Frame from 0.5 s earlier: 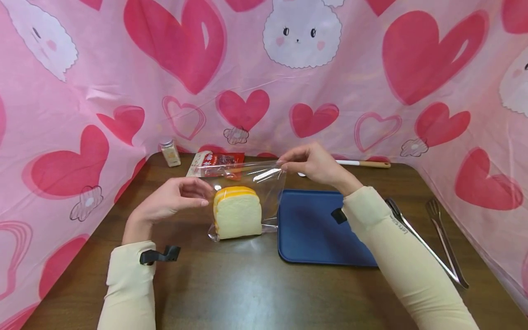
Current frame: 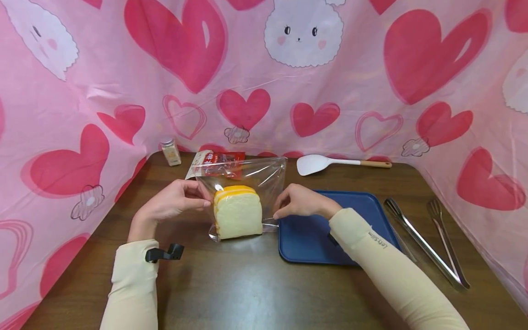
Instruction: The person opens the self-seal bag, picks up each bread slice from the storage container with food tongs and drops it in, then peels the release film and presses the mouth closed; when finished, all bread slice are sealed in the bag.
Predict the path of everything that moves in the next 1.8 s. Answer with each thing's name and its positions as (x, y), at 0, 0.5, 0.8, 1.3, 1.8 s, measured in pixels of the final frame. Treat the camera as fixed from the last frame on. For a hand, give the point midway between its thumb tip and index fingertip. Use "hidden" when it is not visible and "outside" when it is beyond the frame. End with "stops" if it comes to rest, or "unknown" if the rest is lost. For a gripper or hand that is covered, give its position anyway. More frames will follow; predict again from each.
clear self-seal bag with bread slices: (242, 202) (237, 196) (237, 200) (236, 215) (234, 223)
left hand: (207, 205) (202, 197) (202, 196) (205, 204) (208, 213)
right hand: (274, 216) (273, 207) (274, 211) (271, 228) (270, 235)

